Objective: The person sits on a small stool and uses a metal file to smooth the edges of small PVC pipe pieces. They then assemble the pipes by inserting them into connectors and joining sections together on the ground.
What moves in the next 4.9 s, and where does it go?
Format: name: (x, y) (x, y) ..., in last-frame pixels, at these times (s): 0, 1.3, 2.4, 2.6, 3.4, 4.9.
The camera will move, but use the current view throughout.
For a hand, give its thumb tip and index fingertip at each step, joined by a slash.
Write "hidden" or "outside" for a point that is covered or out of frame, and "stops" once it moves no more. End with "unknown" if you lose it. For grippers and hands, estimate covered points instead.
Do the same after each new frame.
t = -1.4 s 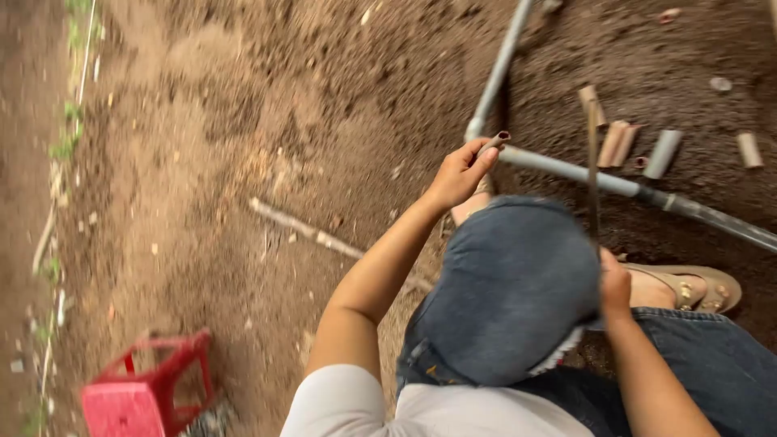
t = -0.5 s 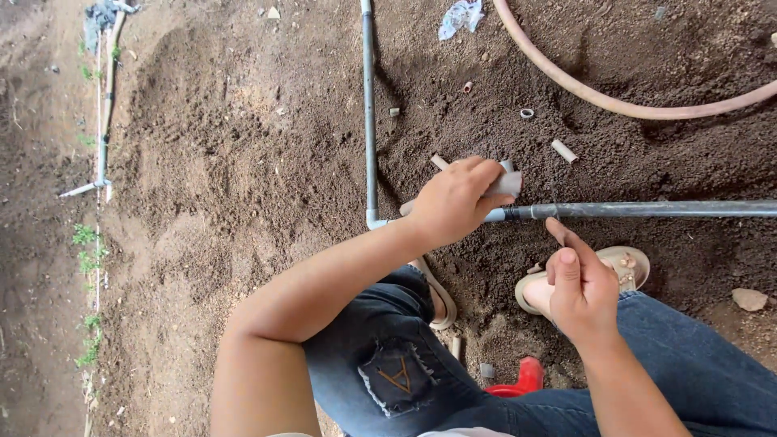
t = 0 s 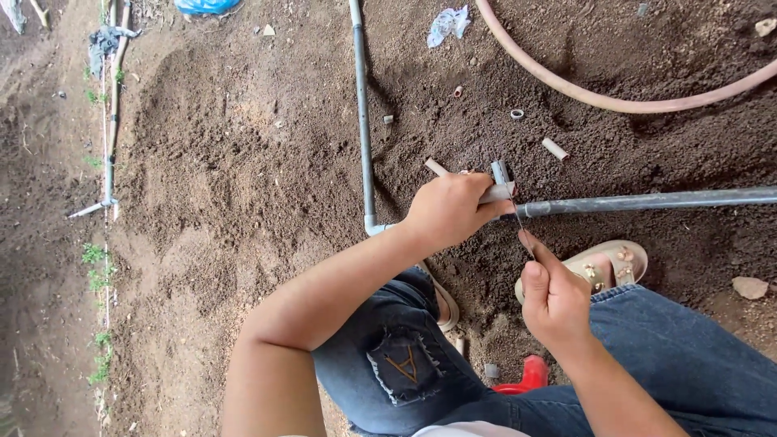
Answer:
short grey-brown PVC pipe piece: (492, 193) (491, 175) (509, 205) (499, 184) (520, 206) (520, 208)
metal hacksaw blade with black grip: (517, 216) (538, 151) (522, 157) (520, 151) (530, 122) (518, 119)
left hand: (505, 207)/(481, 202) (500, 182)/(506, 156) (509, 209)/(491, 210) (500, 185)/(493, 192) (517, 209)/(501, 210) (519, 210)/(495, 220)
right hand: (535, 261)/(520, 236) (550, 264)/(515, 280) (531, 258)/(543, 234) (527, 258)/(535, 240) (537, 243)/(538, 229) (526, 234)/(530, 235)

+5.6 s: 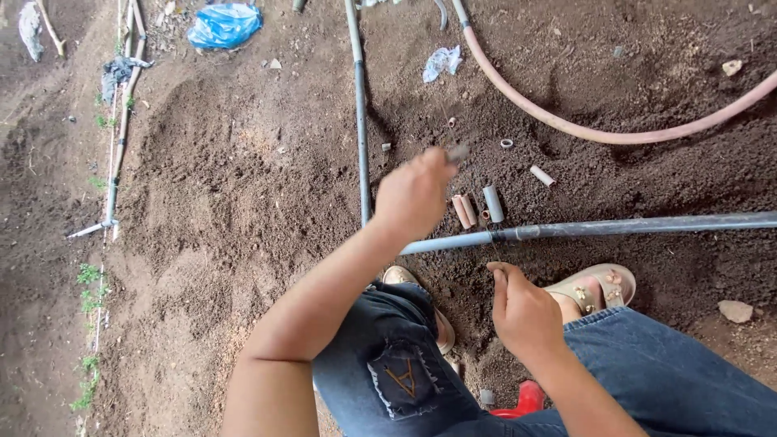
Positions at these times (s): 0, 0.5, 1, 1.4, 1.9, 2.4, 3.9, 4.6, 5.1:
short grey-brown PVC pipe piece: (449, 157) (505, 218) (461, 160) (442, 141) (452, 147) (472, 183) (435, 226) (406, 170) (440, 195)
metal hacksaw blade with black grip: (478, 200) (502, 148) (477, 182) (471, 189) (480, 190) (493, 190) (496, 187) (527, 160) (510, 165)
left hand: (444, 169)/(436, 175) (506, 223)/(480, 227) (461, 173)/(446, 178) (440, 148)/(429, 160) (444, 157)/(442, 163) (470, 182)/(467, 188) (474, 219)/(469, 213) (442, 153)/(429, 149) (476, 184)/(466, 174)
right hand: (501, 271)/(495, 271) (517, 248)/(513, 250) (506, 269)/(501, 273) (495, 267)/(488, 265) (502, 267)/(497, 265) (504, 248)/(498, 250) (502, 247)/(496, 250) (525, 261)/(513, 242) (517, 260)/(505, 246)

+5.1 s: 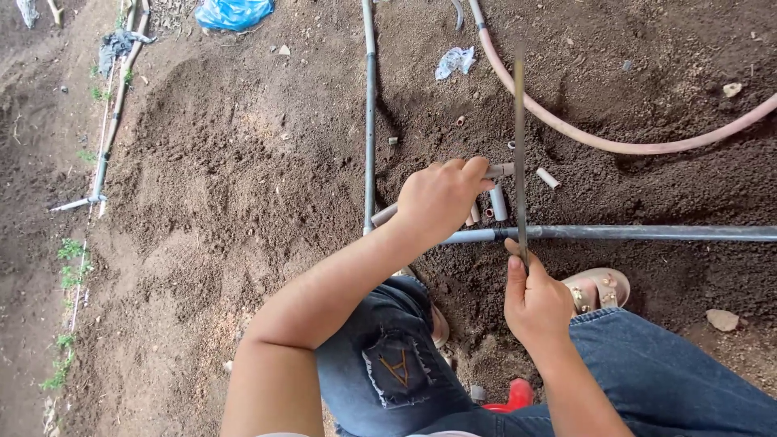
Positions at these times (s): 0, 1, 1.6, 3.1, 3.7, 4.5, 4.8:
short grey-brown PVC pipe piece: (449, 188) (468, 221) (435, 186) (416, 186) (425, 186) (457, 206) (422, 160)
metal hacksaw blade with black grip: (520, 164) (541, 138) (492, 173) (477, 196) (486, 190) (521, 153) (492, 184)
left hand: (485, 180)/(476, 169) (498, 210)/(488, 216) (477, 173)/(455, 175) (467, 162)/(437, 178) (466, 171)/(438, 179) (485, 205)/(477, 203) (446, 151)/(437, 152)
right hand: (520, 256)/(508, 244) (524, 233)/(521, 249) (499, 254)/(491, 262) (490, 257)/(488, 252) (492, 257)/(491, 254) (511, 244)/(509, 242) (501, 251)/(502, 256)

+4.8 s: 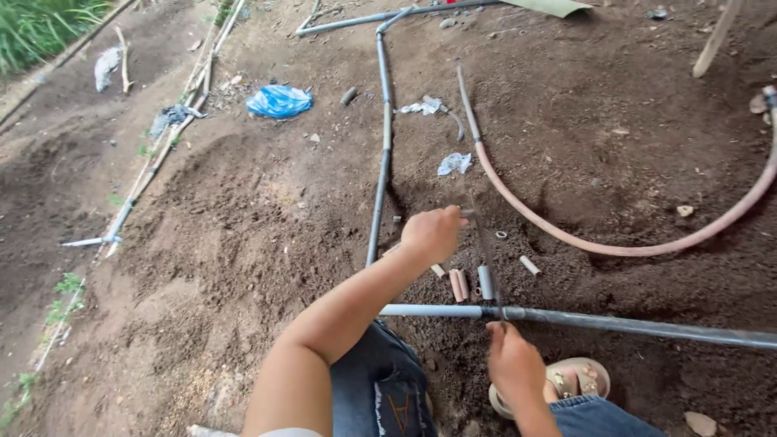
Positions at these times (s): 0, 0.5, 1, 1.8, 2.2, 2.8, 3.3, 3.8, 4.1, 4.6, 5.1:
short grey-brown PVC pipe piece: (431, 231) (467, 255) (477, 289) (469, 288) (441, 228) (403, 220) (420, 222) (459, 242) (445, 239) (443, 270) (458, 284)
metal hacksaw blade with black grip: (488, 261) (521, 243) (544, 237) (532, 235) (486, 254) (462, 255) (464, 254) (499, 242) (481, 255) (499, 255) (518, 245)
left hand: (452, 226)/(444, 226) (484, 248)/(479, 244) (505, 291)/(495, 285) (486, 283)/(486, 285) (468, 215)/(458, 223) (435, 201)/(419, 210) (439, 223)/(430, 234) (487, 232)/(475, 236) (466, 235)/(453, 237) (477, 267)/(469, 269) (481, 274)/(478, 283)
right hand: (493, 322)/(494, 330) (511, 320)/(511, 334) (524, 311)/(522, 315) (522, 308)/(513, 318) (487, 309)/(483, 322) (483, 331)/(480, 327) (488, 321)/(484, 325) (498, 315)/(490, 326) (486, 329)/(478, 340) (495, 323)/(484, 337) (501, 319)/(489, 325)

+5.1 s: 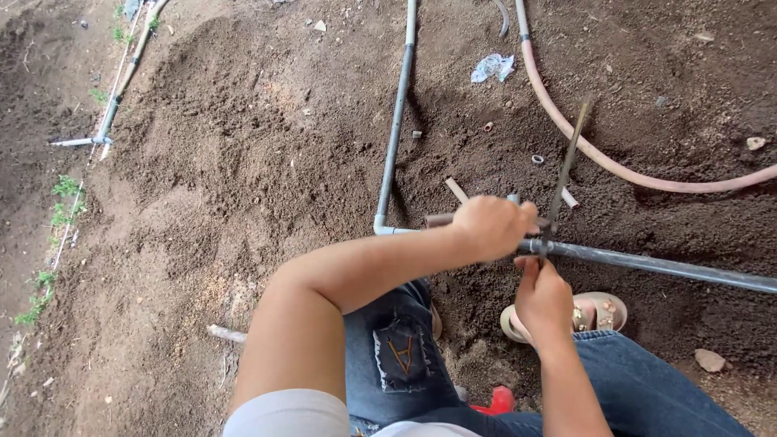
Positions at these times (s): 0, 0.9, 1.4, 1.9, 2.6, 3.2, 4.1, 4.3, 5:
short grey-brown PVC pipe piece: (488, 223) (458, 163) (499, 231) (453, 165) (489, 175) (530, 205) (546, 270) (547, 276) (551, 276)
metal hacksaw blade with black grip: (563, 182) (514, 203) (585, 160) (503, 206) (657, 180) (626, 180) (700, 202) (679, 201) (706, 212)
left hand: (518, 214)/(511, 223) (479, 157)/(468, 153) (536, 227)/(520, 230) (491, 157)/(478, 155) (503, 181)/(488, 186) (562, 210)/(543, 208) (548, 274)/(546, 276) (555, 284)/(548, 281) (563, 274)/(554, 284)
right hand: (532, 263)/(516, 268) (525, 276)/(514, 285) (546, 253)/(532, 263) (509, 281)/(506, 286) (599, 280)/(567, 286) (579, 279)/(554, 282) (582, 278)/(582, 267) (577, 282)/(565, 278) (588, 283)/(572, 277)

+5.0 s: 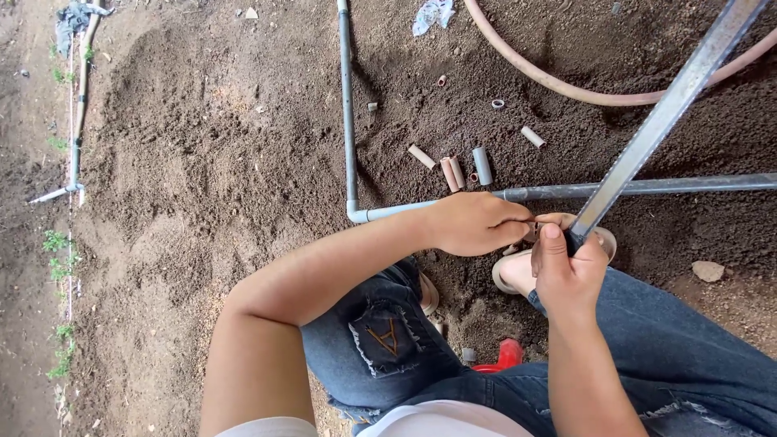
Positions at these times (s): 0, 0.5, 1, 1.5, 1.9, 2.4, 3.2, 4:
short grey-brown PVC pipe piece: (516, 226) (513, 222) (514, 226) (509, 227) (502, 225) (521, 229) (497, 173) (469, 151)
metal hacksaw blade with black grip: (658, 121) (659, 120) (655, 118) (636, 115) (636, 115) (676, 189) (676, 136) (497, 132)
left hand: (525, 222)/(523, 232) (529, 231)/(535, 230) (531, 240)/(517, 232) (533, 243)/(509, 231) (523, 237)/(509, 227) (531, 230)/(523, 237) (506, 174)/(500, 173) (474, 160)/(465, 153)
right hand: (554, 224)/(539, 221) (553, 224)/(539, 223) (552, 223)/(538, 225) (548, 224)/(539, 220) (548, 225)/(539, 222) (571, 231)/(556, 228) (565, 220)/(552, 222) (504, 229)/(495, 227)

